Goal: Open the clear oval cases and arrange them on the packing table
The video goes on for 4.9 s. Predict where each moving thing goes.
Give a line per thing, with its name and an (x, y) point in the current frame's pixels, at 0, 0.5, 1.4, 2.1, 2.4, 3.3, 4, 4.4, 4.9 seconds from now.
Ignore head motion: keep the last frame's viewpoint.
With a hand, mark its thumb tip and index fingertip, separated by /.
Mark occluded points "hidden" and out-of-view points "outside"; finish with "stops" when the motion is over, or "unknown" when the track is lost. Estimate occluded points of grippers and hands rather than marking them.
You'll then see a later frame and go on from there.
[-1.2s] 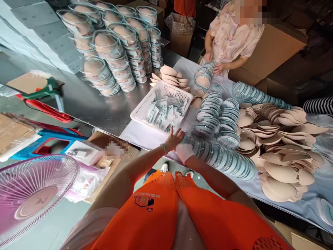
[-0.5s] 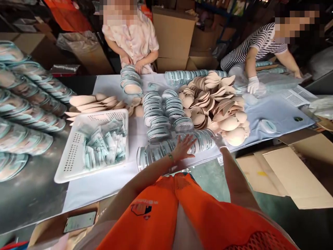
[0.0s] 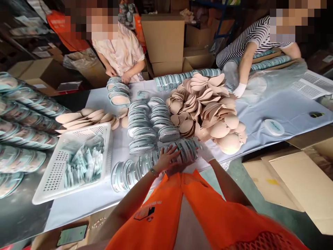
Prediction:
clear oval case with white label: (196, 148) (198, 148) (157, 157) (130, 153) (137, 154) (168, 110) (164, 127) (166, 129) (164, 131)
left hand: (177, 163)/(180, 151) (178, 159)/(179, 150) (133, 137)/(145, 132) (106, 138)/(121, 133) (119, 148)/(125, 131) (144, 148)/(140, 129) (143, 144)/(144, 130) (150, 143)/(148, 132) (155, 143)/(149, 132)
right hand: (196, 148)/(197, 140) (200, 148)/(202, 147) (168, 134)/(143, 143) (133, 153)/(127, 153) (127, 156)/(126, 155) (176, 118)/(179, 120) (169, 132)/(170, 133) (172, 134)/(173, 134) unknown

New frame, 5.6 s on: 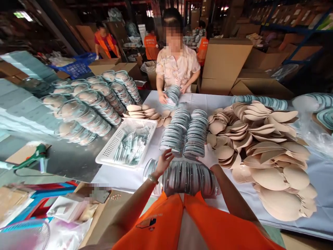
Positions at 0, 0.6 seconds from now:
left hand: (174, 153)/(173, 148) (200, 191)/(202, 168)
right hand: (197, 155)/(204, 142) (214, 171)/(214, 170)

